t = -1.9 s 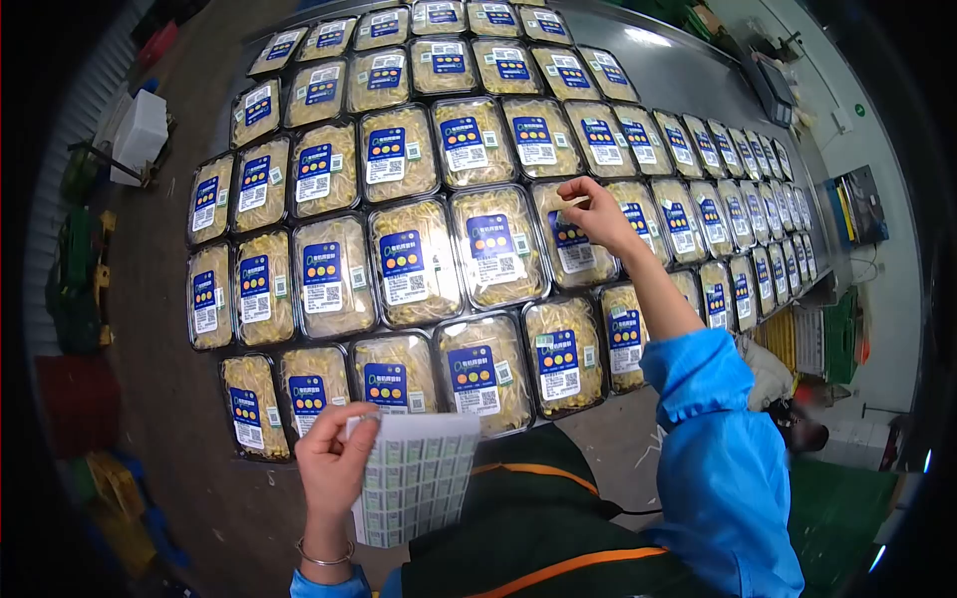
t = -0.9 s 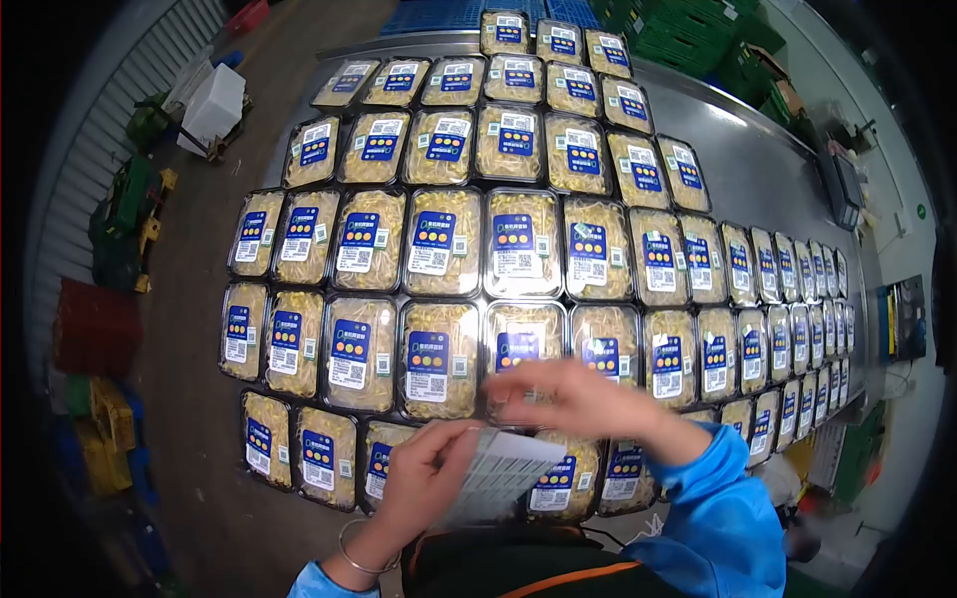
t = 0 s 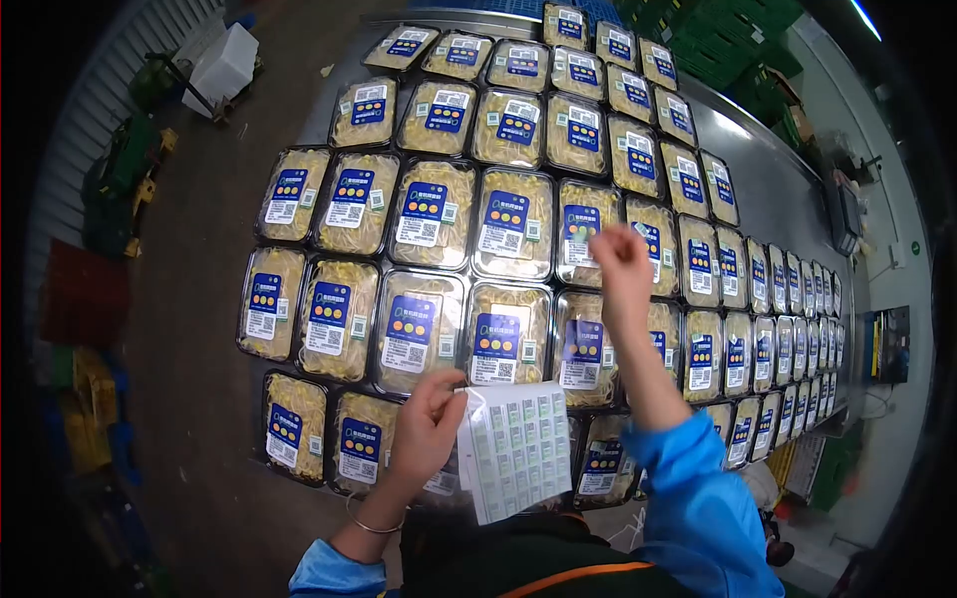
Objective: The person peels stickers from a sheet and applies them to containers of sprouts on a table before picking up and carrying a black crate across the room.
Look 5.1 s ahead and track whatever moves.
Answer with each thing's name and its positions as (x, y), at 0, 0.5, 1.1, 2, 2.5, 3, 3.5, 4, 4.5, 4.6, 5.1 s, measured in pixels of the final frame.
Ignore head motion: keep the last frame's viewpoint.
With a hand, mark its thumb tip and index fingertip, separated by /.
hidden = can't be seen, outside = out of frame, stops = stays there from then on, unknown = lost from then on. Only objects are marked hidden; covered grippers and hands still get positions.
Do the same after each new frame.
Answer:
white sheet of green stickers: (517, 450) (496, 451) (424, 550) (442, 588) (422, 551) (283, 526) (208, 505) (204, 496) (257, 486) (257, 482) (295, 450)
left hand: (460, 392)/(469, 391) (449, 444)/(428, 405) (367, 520)/(365, 495) (434, 559)/(433, 550) (386, 506)/(388, 505) (242, 483)/(242, 474) (190, 472)/(192, 466) (193, 466)/(200, 456) (230, 417)/(242, 416) (230, 415)/(240, 412) (260, 423)/(257, 387)
right hand: (597, 240)/(604, 233) (560, 366)/(546, 319) (472, 538)/(477, 512) (489, 564)/(487, 552) (576, 489)/(585, 477) (444, 434)/(454, 438) (351, 422)/(346, 402) (266, 403)/(267, 386) (293, 446)/(298, 442) (466, 338)/(485, 334) (582, 321)/(594, 325)

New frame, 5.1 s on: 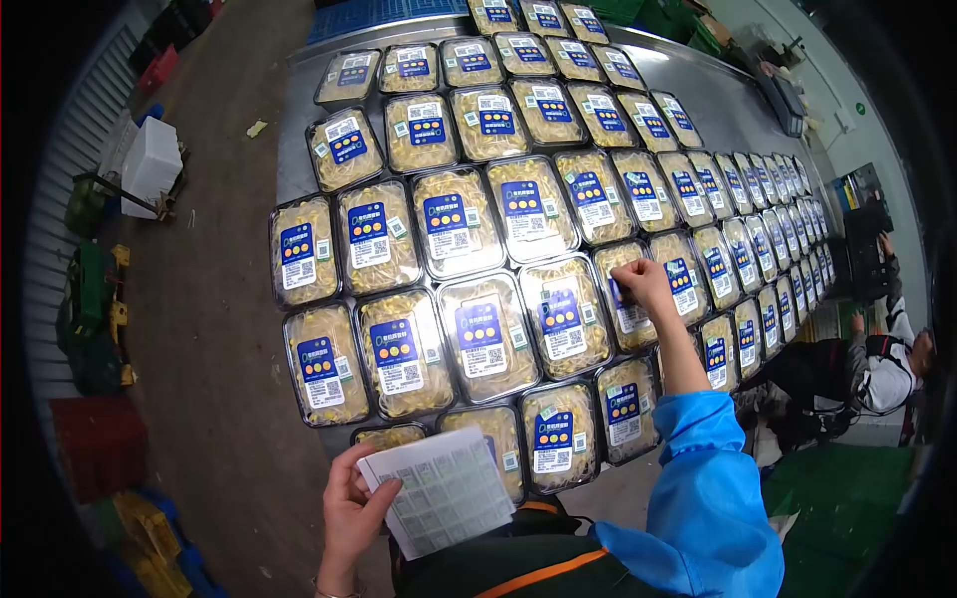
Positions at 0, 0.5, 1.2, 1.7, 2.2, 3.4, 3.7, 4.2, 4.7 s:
white sheet of green stickers: (444, 490) (435, 495) (337, 583) (313, 560) (301, 520) (243, 529) (246, 507) (276, 500) (315, 521)
left hand: (396, 484)/(376, 452) (381, 480)/(374, 469) (300, 526)/(299, 523) (274, 506)/(271, 505) (243, 471)/(250, 481) (200, 510)/(203, 513) (212, 496)/(215, 491) (247, 467)/(250, 452) (283, 460)/(285, 472)
right hand: (615, 272)/(625, 272) (452, 459)/(446, 432) (321, 543)/(327, 526) (311, 519)/(298, 512) (413, 337)/(433, 304) (298, 342)/(300, 310) (421, 200)/(431, 208) (259, 450)/(244, 431) (307, 478)/(293, 469)

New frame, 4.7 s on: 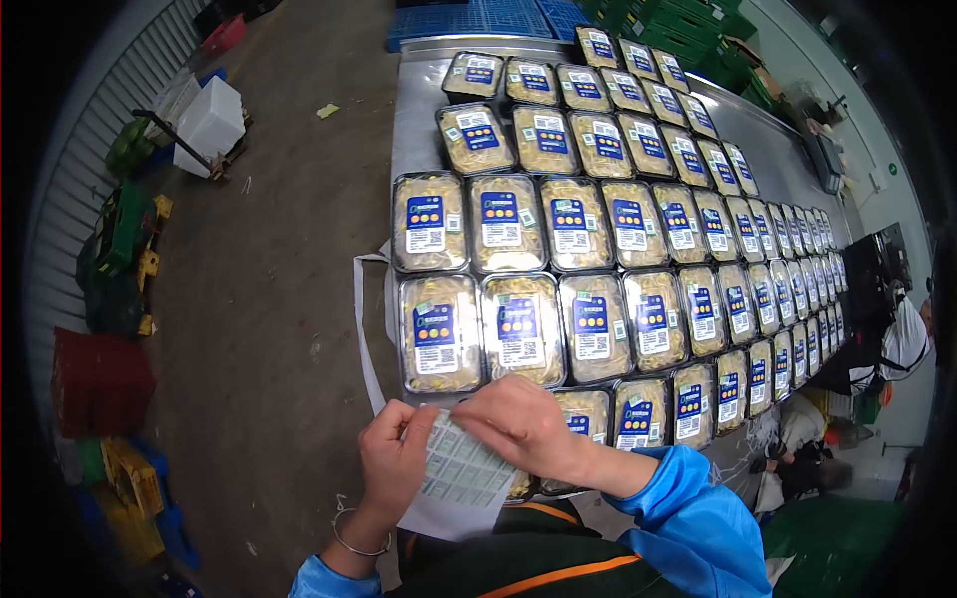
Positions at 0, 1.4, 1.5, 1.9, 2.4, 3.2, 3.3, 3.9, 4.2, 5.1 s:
white sheet of green stickers: (461, 475) (413, 446) (415, 455) (359, 500) (196, 449) (191, 206) (203, 165) (266, 20) outside outside
left hand: (426, 410)/(419, 425) (347, 421)/(352, 428) (357, 430)/(360, 438) (315, 461)/(316, 459) (195, 409)/(198, 411) (184, 191)/(192, 184) (201, 147)/(210, 141) (279, 17)/(279, 21) outside outside
right hand: (468, 425)/(462, 412) (431, 413)/(406, 353) (440, 422)/(431, 379) (405, 460)/(420, 461) (219, 438)/(212, 428) (375, 162)/(397, 148) (255, 125)/(273, 110) (278, 3)/outside outside outside

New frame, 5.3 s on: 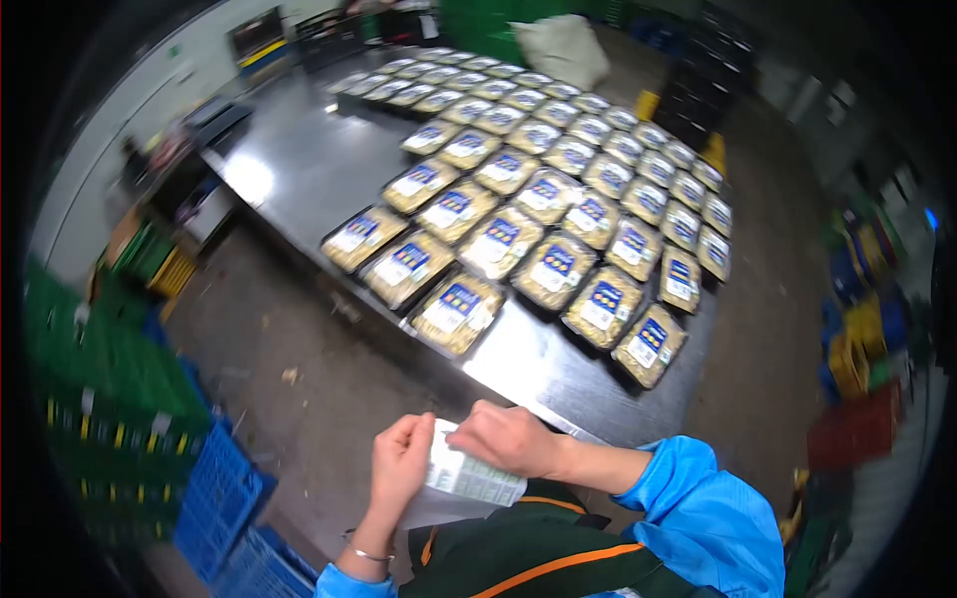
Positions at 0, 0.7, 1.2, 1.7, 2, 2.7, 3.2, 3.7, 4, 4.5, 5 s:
white sheet of green stickers: (465, 478) (409, 274) (436, 242) (399, 249) (389, 254) (389, 246) (386, 223) (420, 213) (438, 215) (464, 230) (485, 248)
left hand: (428, 417)/(433, 433) (363, 203)/(361, 228) (403, 181)/(400, 201) (373, 201)/(376, 215) (357, 210)/(359, 222) (363, 213)/(364, 215) (357, 204)/(359, 204) (396, 193)/(395, 189) (406, 192)/(408, 196) (429, 207)/(429, 205) (456, 221)/(451, 223)
right hand: (457, 440)/(472, 434) (685, 252)/(683, 265) (685, 222)/(683, 231) (666, 237)/(675, 248) (629, 218)/(645, 217) (548, 179)/(551, 172) (521, 142)/(517, 132) (463, 199)/(463, 196) (477, 195)/(478, 189) (506, 210)/(506, 202) (543, 217)/(541, 213)

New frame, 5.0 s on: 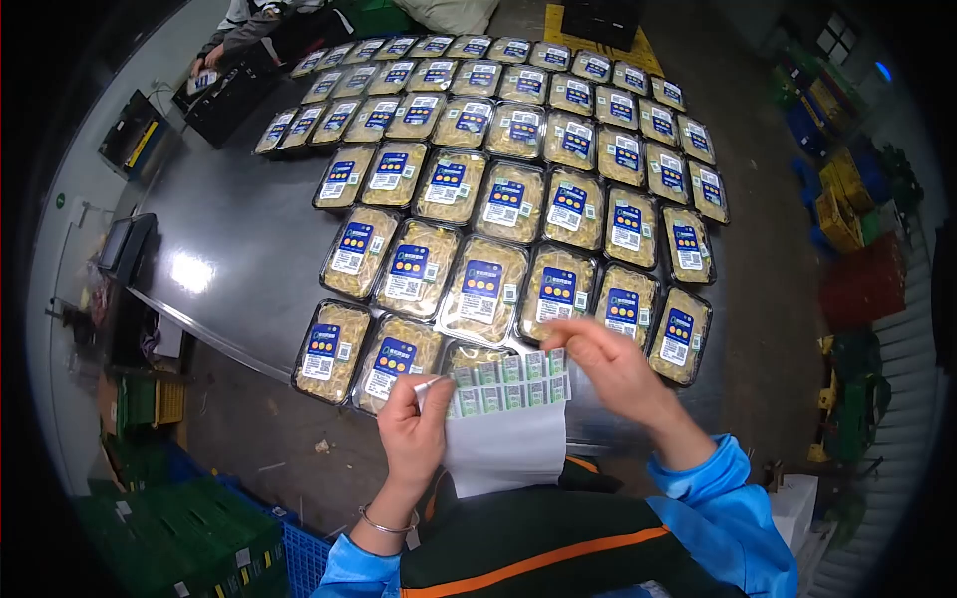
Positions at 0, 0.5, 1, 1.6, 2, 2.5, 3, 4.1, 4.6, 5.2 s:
white sheet of green stickers: (505, 419) (533, 423) (464, 429) (374, 472) (334, 479) (273, 478) (236, 446) (213, 277) (199, 264) (193, 267)
left hand: (449, 385)/(442, 384) (496, 370)/(488, 380) (389, 376)/(392, 393) (295, 444)/(305, 454) (275, 457)/(271, 452) (251, 445)/(255, 437) (224, 412)/(233, 415) (200, 265)/(200, 260) (203, 239)/(210, 239) (197, 242)/(204, 245)
right hand: (564, 348)/(554, 328) (562, 375)/(551, 368) (680, 310)/(695, 307) (568, 267)/(576, 249) (478, 260)/(479, 235) (272, 425)/(262, 402) (233, 427)/(227, 420) (387, 150)/(403, 143) (215, 237)/(220, 241) (216, 245)/(217, 248)

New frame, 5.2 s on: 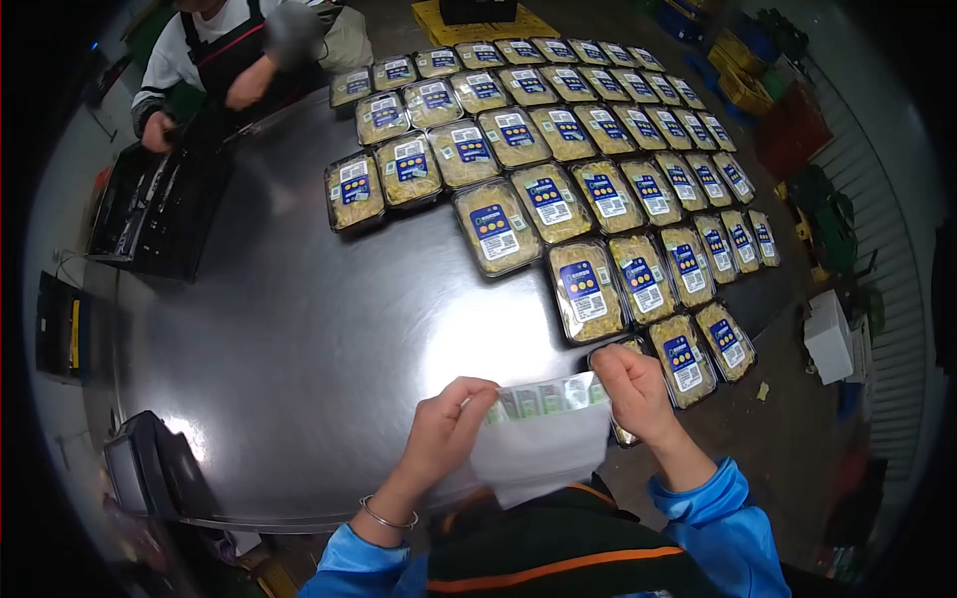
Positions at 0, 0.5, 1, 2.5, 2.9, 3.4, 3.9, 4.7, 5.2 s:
white sheet of green stickers: (541, 435) (522, 418) (467, 438) (568, 450) (593, 460) (591, 460) (618, 447) (638, 404) (608, 396)
left hand: (495, 403)/(497, 399) (485, 401)/(483, 399) (445, 394)/(443, 394) (533, 446)/(531, 434) (569, 433)/(561, 441) (575, 425)/(570, 429) (597, 420)/(594, 416) (622, 376)/(611, 377) (597, 364)/(586, 368)
right hand: (587, 370)/(586, 373) (561, 370)/(571, 376) (505, 394)/(495, 387) (628, 371)/(641, 354) (620, 453)/(611, 424) (685, 346)/(687, 343) (733, 319)/(733, 323) (647, 371)/(636, 366) (607, 364)/(601, 356)

